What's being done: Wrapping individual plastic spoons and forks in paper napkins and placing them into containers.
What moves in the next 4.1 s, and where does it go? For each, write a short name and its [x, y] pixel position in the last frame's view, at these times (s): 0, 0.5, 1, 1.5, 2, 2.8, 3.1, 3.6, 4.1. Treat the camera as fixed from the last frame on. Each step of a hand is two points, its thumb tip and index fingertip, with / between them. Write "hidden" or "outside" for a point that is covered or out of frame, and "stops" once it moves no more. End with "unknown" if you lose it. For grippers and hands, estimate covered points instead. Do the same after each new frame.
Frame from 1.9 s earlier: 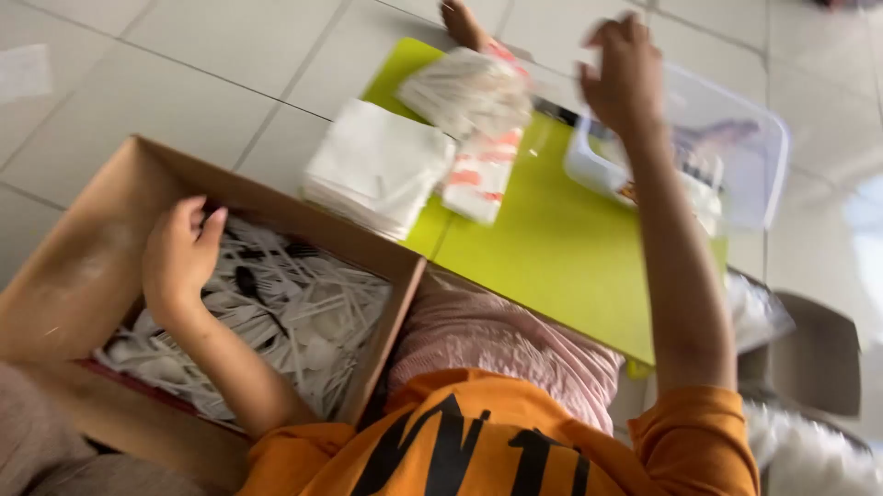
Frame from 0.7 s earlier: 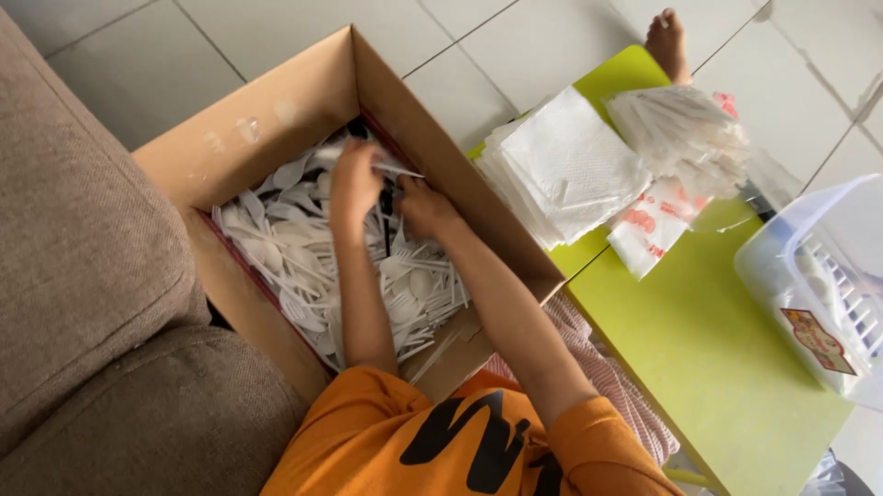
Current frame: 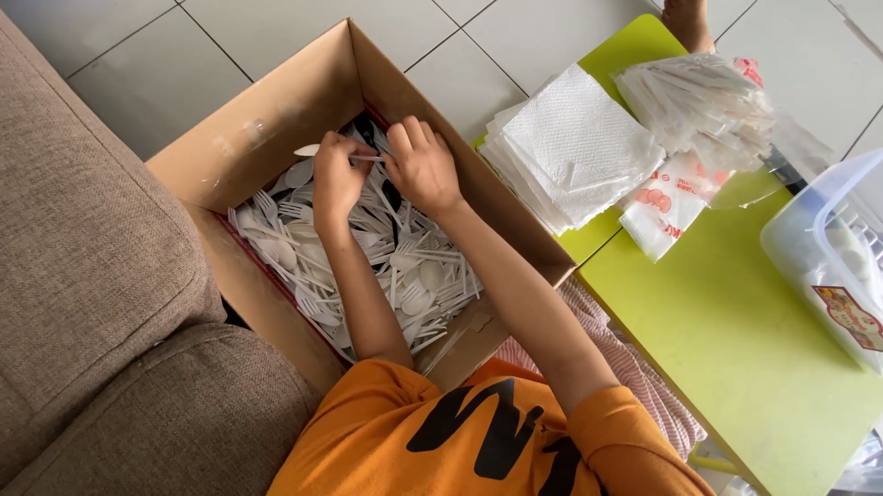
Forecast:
white plastic spoon: [339, 153] [361, 119] [391, 102] [375, 120] [348, 139] [342, 136] [337, 137] [334, 165] [340, 180]
white plastic fork: hidden [309, 143] [289, 155] [316, 147] [341, 140] [321, 118] [318, 124] [319, 159] [333, 177]
left hand: [368, 155]/[371, 157] [329, 151]/[294, 99] [356, 154]/[341, 143] [357, 168]/[352, 162] [349, 151]/[346, 139] [329, 139]/[324, 126] [335, 138]/[300, 116] [297, 141]/[284, 116] [282, 140]/[301, 145]
right hand: [382, 154]/[394, 141] [401, 160]/[399, 149] [409, 154]/[409, 137] [410, 167]/[405, 156] [395, 181]/[390, 177] [372, 176]/[370, 169] [371, 176]/[371, 168] [378, 199]/[372, 184] [390, 210]/[379, 193]

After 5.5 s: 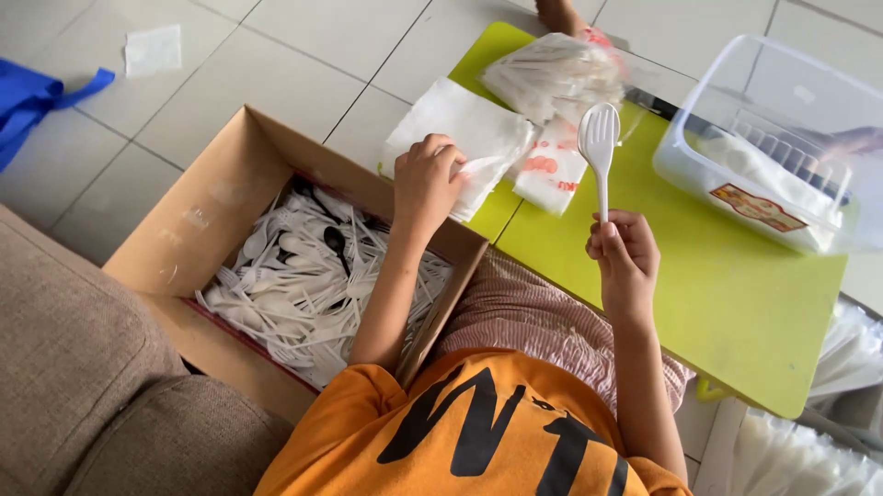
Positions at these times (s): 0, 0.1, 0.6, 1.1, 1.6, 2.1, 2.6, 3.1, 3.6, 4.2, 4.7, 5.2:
white plastic spoon: [600, 154] [624, 159] [873, 247] [662, 232] hidden hidden hidden hidden hidden hidden hidden hidden
white plastic fork: [602, 149] [626, 154] [882, 242] [658, 230] hidden hidden hidden hidden hidden hidden hidden hidden
white paper napkin: [462, 139] [466, 142] [644, 223] [675, 233] [669, 247] [666, 248] [670, 250] [668, 250] [665, 247] [660, 243] stops
left hand: [465, 178]/[461, 164] [468, 174]/[467, 165] [648, 267]/[652, 271] [653, 307]/[660, 287] [631, 279]/[642, 275] [623, 271]/[631, 276] [628, 271]/[631, 275] [624, 268]/[632, 268] [623, 270]/[629, 270] [614, 268]/[617, 268] [616, 268]/[619, 266] [609, 265]/[620, 261]
right hand: [607, 228]/[599, 219] [627, 231]/[617, 221] [793, 300]/[790, 290] [694, 272]/[695, 268] [668, 290]/[668, 284] [662, 296]/[667, 290] [692, 306]/[685, 293] [715, 324]/[701, 301] [709, 318]/[692, 299] [677, 302]/[684, 287] [656, 275]/[663, 275] [662, 268]/[671, 267]

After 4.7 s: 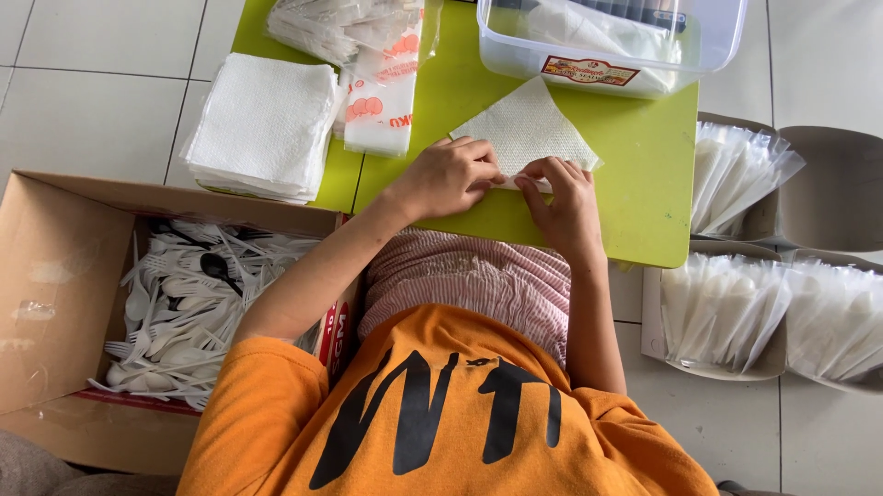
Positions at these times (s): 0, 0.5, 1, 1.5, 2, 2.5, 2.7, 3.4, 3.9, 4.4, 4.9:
white paper napkin: [526, 136] [522, 134] [518, 136] [524, 135] [521, 135] [525, 139] [537, 146] [551, 143] [539, 148] stops
left hand: [489, 186]/[491, 183] [483, 185]/[490, 176] [483, 188]/[485, 180] [487, 182]/[488, 180] [485, 182]/[488, 180] [491, 181]/[497, 177] [487, 192]/[492, 179] [495, 190]/[501, 164] [486, 157]/[490, 147] [470, 169]/[479, 152] [469, 144]/[471, 122]
right hand: [515, 181]/[522, 178] [517, 171]/[524, 167] [519, 174]/[523, 167] [507, 192]/[510, 184] [506, 195]/[508, 178] [520, 193]/[520, 180] [530, 194]/[527, 189] [561, 186]/[548, 176] [574, 187]/[553, 168] [571, 189]/[559, 172] [570, 183]/[563, 175]

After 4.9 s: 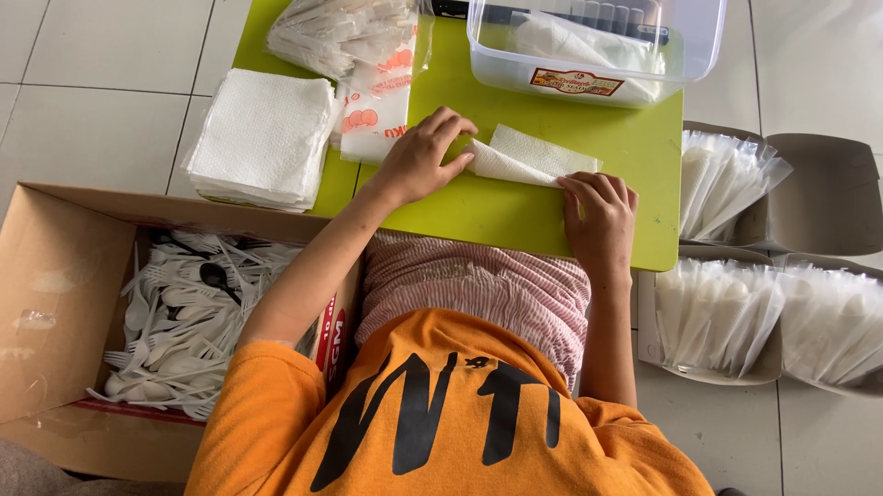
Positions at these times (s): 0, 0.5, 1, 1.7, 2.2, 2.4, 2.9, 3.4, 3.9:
white plastic fork: hidden hidden hidden [509, 167] hidden hidden hidden [492, 171] [490, 180]
white paper napkin: [531, 158] [531, 157] [534, 159] [525, 168] [511, 167] [518, 172] [517, 171] [502, 174] [496, 183]
left hand: [468, 154]/[470, 133] [462, 159]/[469, 144] [470, 149]/[473, 142] [461, 167]/[474, 147] [467, 148]/[469, 136] [459, 143]/[458, 131] [467, 147]/[468, 144] [460, 139]/[458, 147] [455, 140]/[448, 152]
right hand: [566, 191]/[559, 183] [569, 190]/[562, 179] [576, 188]/[565, 172] [571, 190]/[569, 183] [562, 193]/[561, 184] [559, 197]/[561, 186] [553, 203]/[560, 189] [549, 205]/[551, 187] [546, 210]/[545, 193]

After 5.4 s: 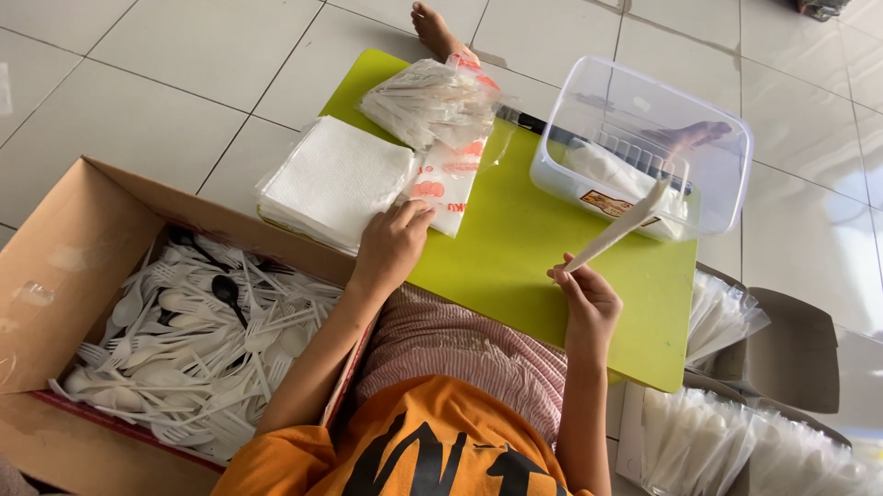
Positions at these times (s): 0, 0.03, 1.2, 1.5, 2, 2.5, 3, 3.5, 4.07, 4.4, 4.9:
white plastic fork: [624, 223] [618, 220] [662, 232] [677, 247] [636, 245] [624, 224] [627, 225] [611, 218] [647, 230] [629, 231] [613, 218]
white paper napkin: [618, 227] [613, 226] [656, 235] [668, 250] [629, 249] [619, 228] [621, 229] [607, 222] [640, 233] [624, 234] [609, 222]
clear plastic sleeve: hidden hidden [543, 338] [543, 179] [482, 254] [506, 212] [505, 219] [544, 338] [519, 308] [516, 304] [516, 300]
clear plastic sleeve: hidden hidden [540, 351] [546, 186] [485, 241] [516, 210] [499, 213] stops
left hand: [422, 224]/[433, 212] [421, 223]/[433, 212] [583, 277]/[596, 266] [533, 155]/[516, 113] [490, 293]/[490, 292] [490, 233]/[515, 236] [496, 218]/[506, 220] [547, 306]/[564, 301] [538, 276]/[542, 265] [542, 264]/[536, 251] [536, 272]/[541, 268]
right hand: [559, 274]/[567, 259] [555, 274]/[564, 259] [588, 278]/[607, 253] [607, 269]/[616, 252] [567, 280]/[574, 263] [567, 269]/[572, 250] [561, 266]/[568, 247] [551, 268]/[556, 246] [575, 259]/[583, 241] [564, 262]/[571, 248] [560, 259]/[566, 249]

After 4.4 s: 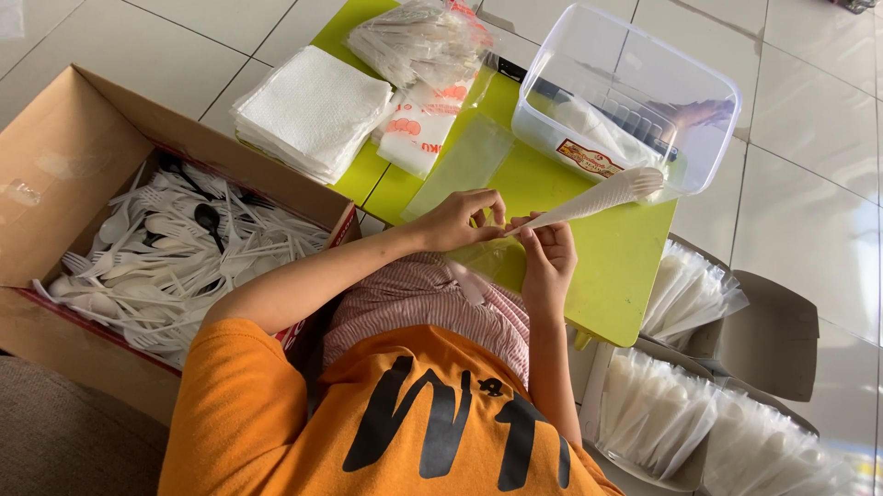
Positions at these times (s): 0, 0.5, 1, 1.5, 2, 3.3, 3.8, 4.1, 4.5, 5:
white plastic fork: [593, 201] [578, 187] [580, 193] [573, 201] [572, 197] [525, 231] [493, 240] hidden hidden hidden
white paper napkin: [588, 204] [574, 191] [574, 196] [568, 202] [567, 200] [520, 232] [490, 242] [466, 259] stops
clear plastic sleeve: [477, 270] [477, 266] [478, 267] [479, 264] [483, 262] [475, 275] [466, 275] [456, 272] stops
left hand: [506, 231]/[501, 218] [499, 238]/[503, 234] [499, 240]/[514, 205] [499, 232]/[507, 184] [503, 235]/[516, 188] [492, 257]/[513, 201] [490, 256]/[510, 201] [492, 248]/[505, 197] [494, 240]/[496, 198] [495, 234]/[498, 202]
right hand: [527, 230]/[535, 216] [523, 227]/[531, 218] [513, 227]/[521, 215] [513, 227]/[512, 217] [506, 226]/[507, 219] [556, 224]/[561, 218] [534, 227]/[542, 209] [507, 232]/[506, 218] [497, 235]/[495, 225] [491, 243]/[489, 234]

